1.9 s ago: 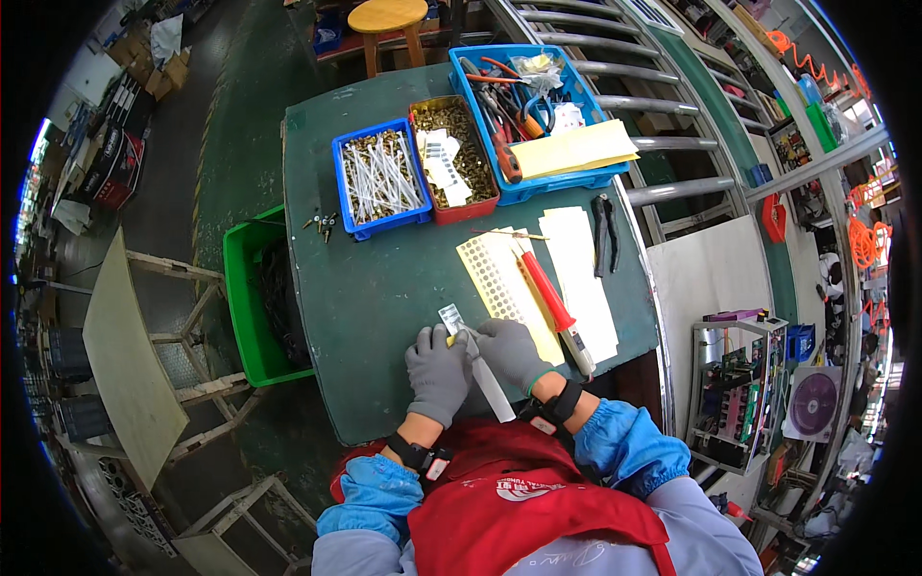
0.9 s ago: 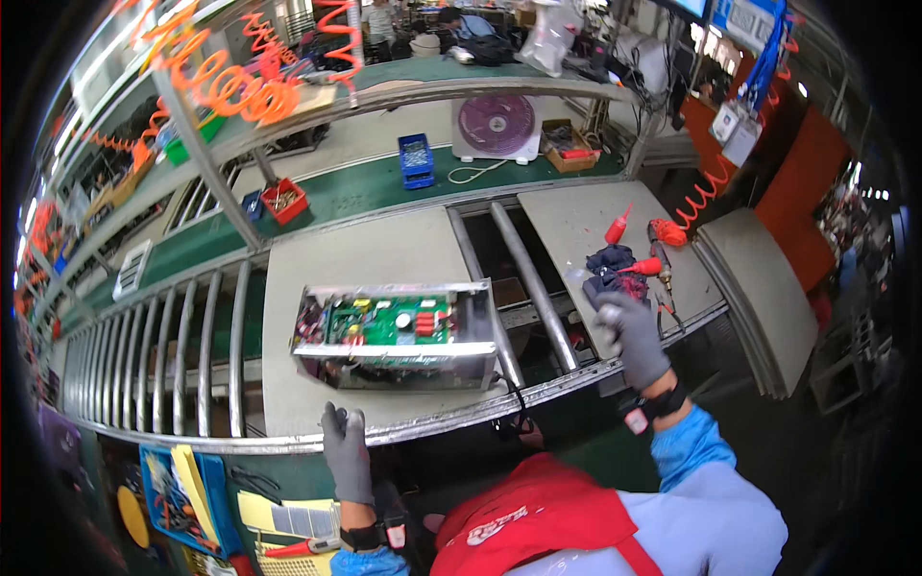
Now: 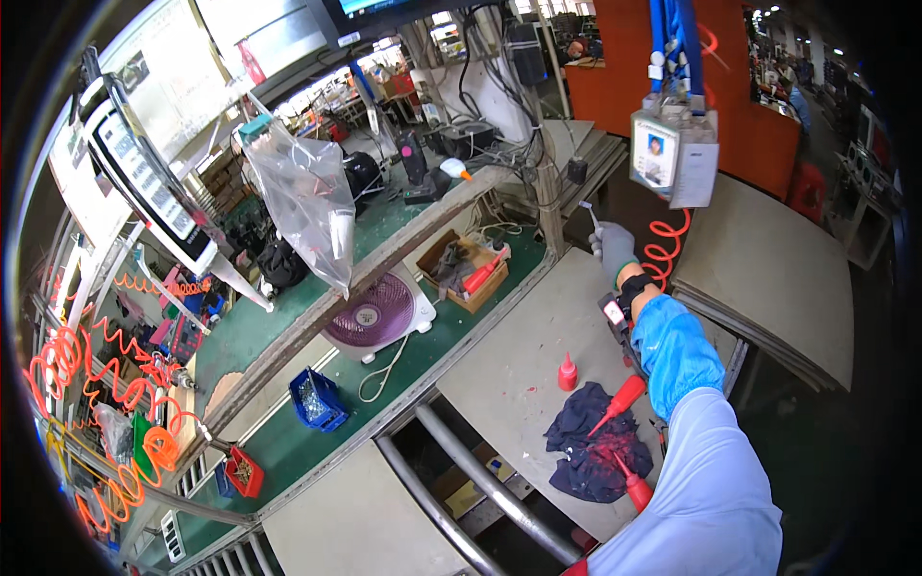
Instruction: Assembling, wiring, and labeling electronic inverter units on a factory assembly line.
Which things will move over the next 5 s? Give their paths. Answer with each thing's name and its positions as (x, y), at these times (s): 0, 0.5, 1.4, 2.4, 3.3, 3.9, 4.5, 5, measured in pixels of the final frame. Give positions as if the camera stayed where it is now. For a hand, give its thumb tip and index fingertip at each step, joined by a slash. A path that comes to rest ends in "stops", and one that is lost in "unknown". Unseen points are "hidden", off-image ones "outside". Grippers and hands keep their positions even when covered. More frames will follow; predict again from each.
metal tweezers: (594, 219) (587, 220) outside outside (505, 563) outside outside outside
right hand: (595, 230)/(591, 226) (589, 228)/(584, 222) outside outside (518, 568)/(497, 560) outside/(498, 574) outside outside/(509, 575)

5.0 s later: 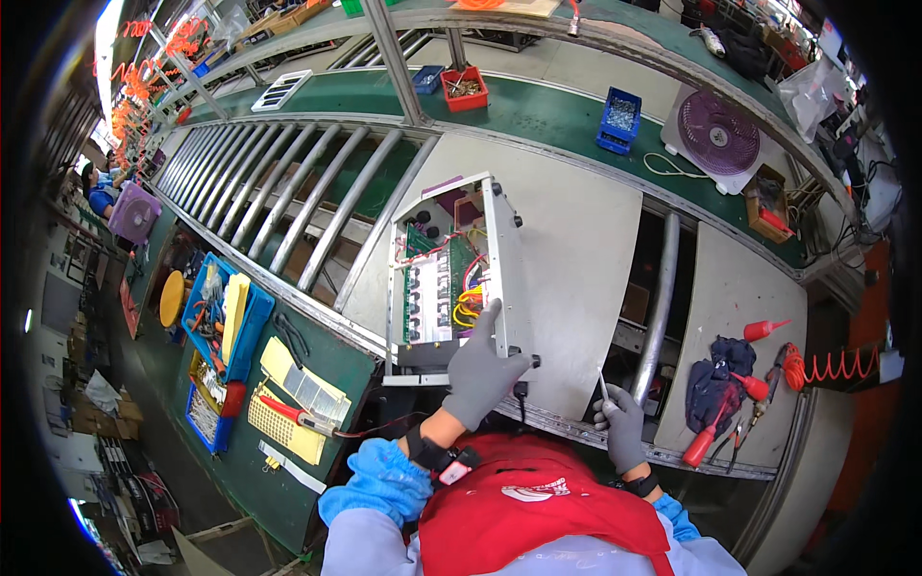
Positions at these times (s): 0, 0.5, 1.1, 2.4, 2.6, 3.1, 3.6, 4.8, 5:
open metal inverter unit with power cord: (454, 281) (480, 267) (491, 269) stops
metal tweezers: (604, 389) (581, 334) (335, 384) (312, 369) (401, 355) (548, 268) (525, 232) (556, 253) (564, 265)
rectangular silver label: (330, 405) (330, 405) (333, 397) (289, 349) (344, 333) (501, 294) (488, 259) (490, 243) (490, 243)
left hand: (518, 359)/(493, 302) (436, 342)/(427, 321) (351, 407)/(334, 389) (286, 353)/(300, 349) (337, 334)/(350, 335) (472, 288)/(473, 300) (467, 261)/(464, 272) (480, 292)/(458, 255) (528, 299)/(516, 241)
right hand: (607, 403)/(602, 387) (583, 359)/(573, 332) (340, 388)/(341, 384) (324, 388)/(311, 370) (425, 374)/(413, 346) (562, 256)/(520, 271) (519, 256)/(520, 226) (544, 256)/(550, 238) (555, 271)/(555, 259)

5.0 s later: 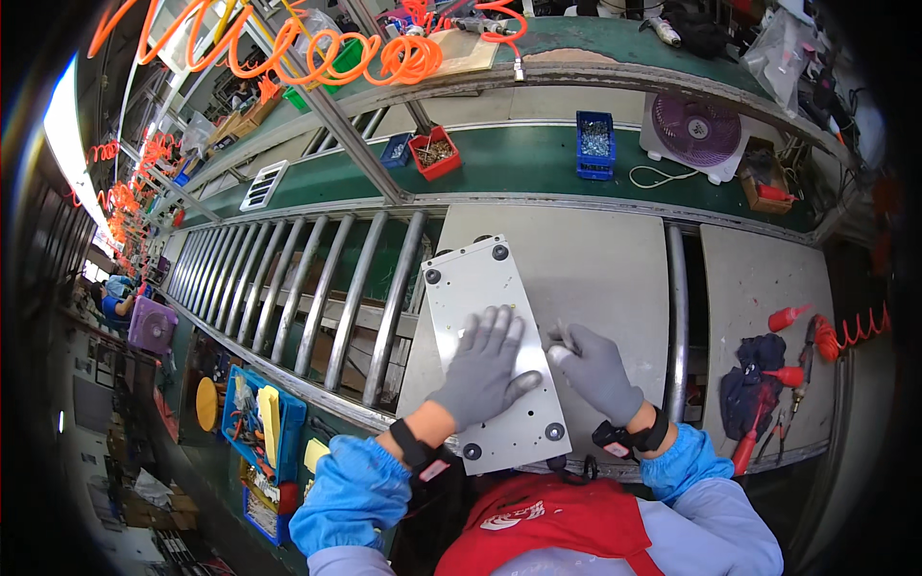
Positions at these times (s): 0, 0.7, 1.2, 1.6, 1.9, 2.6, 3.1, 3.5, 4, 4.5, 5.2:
open metal inverter unit with power cord: (494, 356) (494, 356) (494, 356) (514, 351) (499, 373) (634, 343) (641, 333) (691, 463) outside outside hidden
metal tweezers: (563, 337) (413, 443) (357, 474) hidden hidden hidden hidden hidden hidden hidden hidden
rectangular silver label: (486, 337) (486, 337) (486, 337) (486, 337) (489, 363) hidden hidden hidden hidden hidden hidden
left hand: (536, 377)/(512, 321) (368, 474)/(372, 470) (378, 491)/(366, 488) (448, 432)/(456, 412) (686, 304)/(686, 282) (592, 377)/(586, 386) (569, 318)/(562, 301) (672, 420)/(667, 424) outside outside unknown
right hand: (555, 347)/(553, 331) (500, 510)/(499, 478) (606, 480)/(612, 466) (550, 543)/(552, 526) (614, 544)/(613, 504) (646, 552)/(659, 522) (620, 546)/(635, 529) (615, 572)/(612, 565) outside outside outside

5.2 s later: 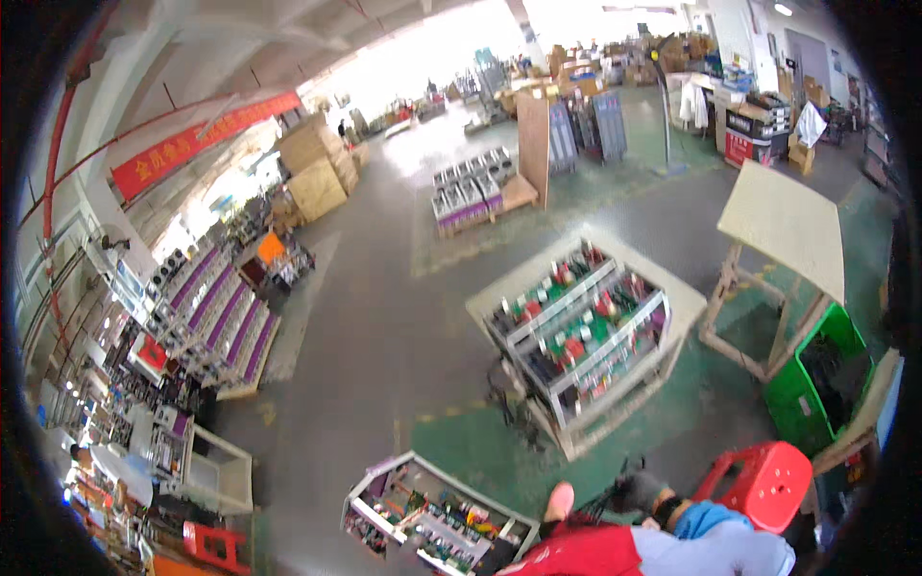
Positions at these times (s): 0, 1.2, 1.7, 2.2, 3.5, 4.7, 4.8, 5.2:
open metal inverter unit with power cord: (436, 521) (508, 283) (530, 274) (511, 275) stops
left hand: (440, 519)/(437, 499) (524, 281)/(527, 284) (548, 297)/(554, 285) (551, 375)/(568, 354) unknown
right hand: (614, 495)/(616, 492) (560, 417)/(589, 411) (561, 413)/(591, 407) (548, 440)/(568, 442) unknown

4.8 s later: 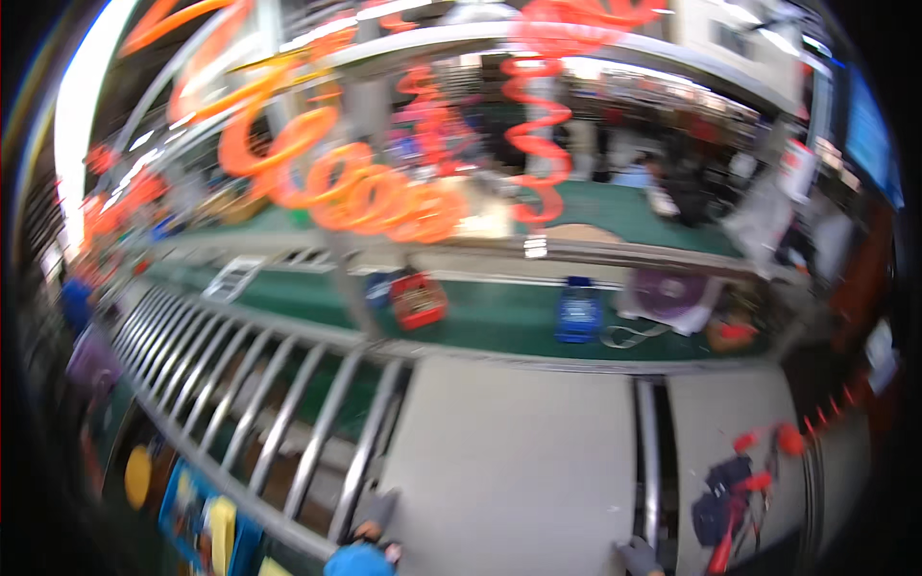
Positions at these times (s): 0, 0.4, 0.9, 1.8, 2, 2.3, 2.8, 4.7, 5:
large gray board: (511, 472) (569, 468) (707, 531) hidden hidden hidden hidden hidden hidden
left hand: (401, 491)/(392, 501) (440, 422)/(438, 429) (456, 564)/(448, 551) (782, 524)/(789, 503) (800, 544)/(810, 523) stops
right hand: (643, 542)/(650, 538) (630, 535)/(631, 544) outside unknown

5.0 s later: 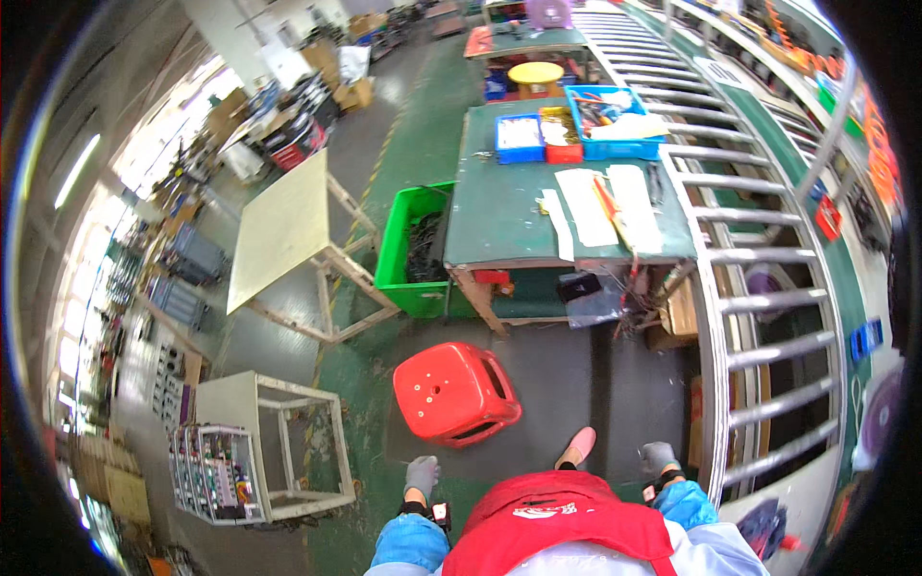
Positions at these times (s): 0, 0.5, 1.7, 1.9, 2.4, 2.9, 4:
left hand: (431, 461)/(433, 466) (444, 476)/(444, 479) (457, 471)/(459, 474) (441, 452)/(449, 454) (443, 451)/(452, 453) (438, 463)/(444, 463) (504, 272)/(478, 254)
right hand: (641, 461)/(645, 458) (590, 313)/(590, 314) (627, 285)/(624, 271) (632, 287)/(630, 276) (642, 287)/(643, 280) (690, 329)/(691, 328) (705, 337)/(712, 345)

